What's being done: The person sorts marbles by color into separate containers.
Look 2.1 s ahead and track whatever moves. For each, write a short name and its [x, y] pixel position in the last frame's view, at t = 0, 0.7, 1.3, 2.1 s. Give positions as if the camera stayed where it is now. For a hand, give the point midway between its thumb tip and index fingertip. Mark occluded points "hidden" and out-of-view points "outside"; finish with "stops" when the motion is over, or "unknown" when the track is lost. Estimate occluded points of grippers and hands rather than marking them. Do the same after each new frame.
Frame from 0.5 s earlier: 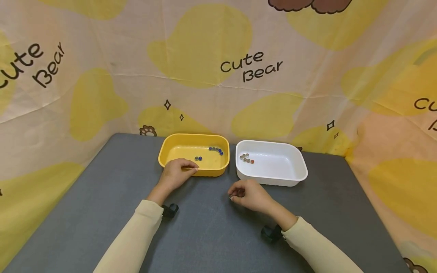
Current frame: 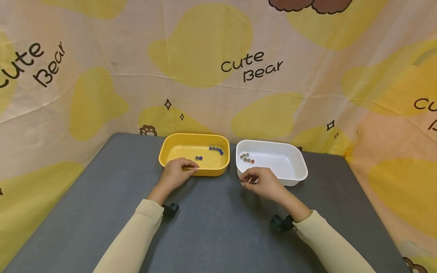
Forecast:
small glass marble: [242, 182] [259, 165] [262, 163] hidden
right hand: [240, 184] [257, 167] [260, 163] [261, 165]

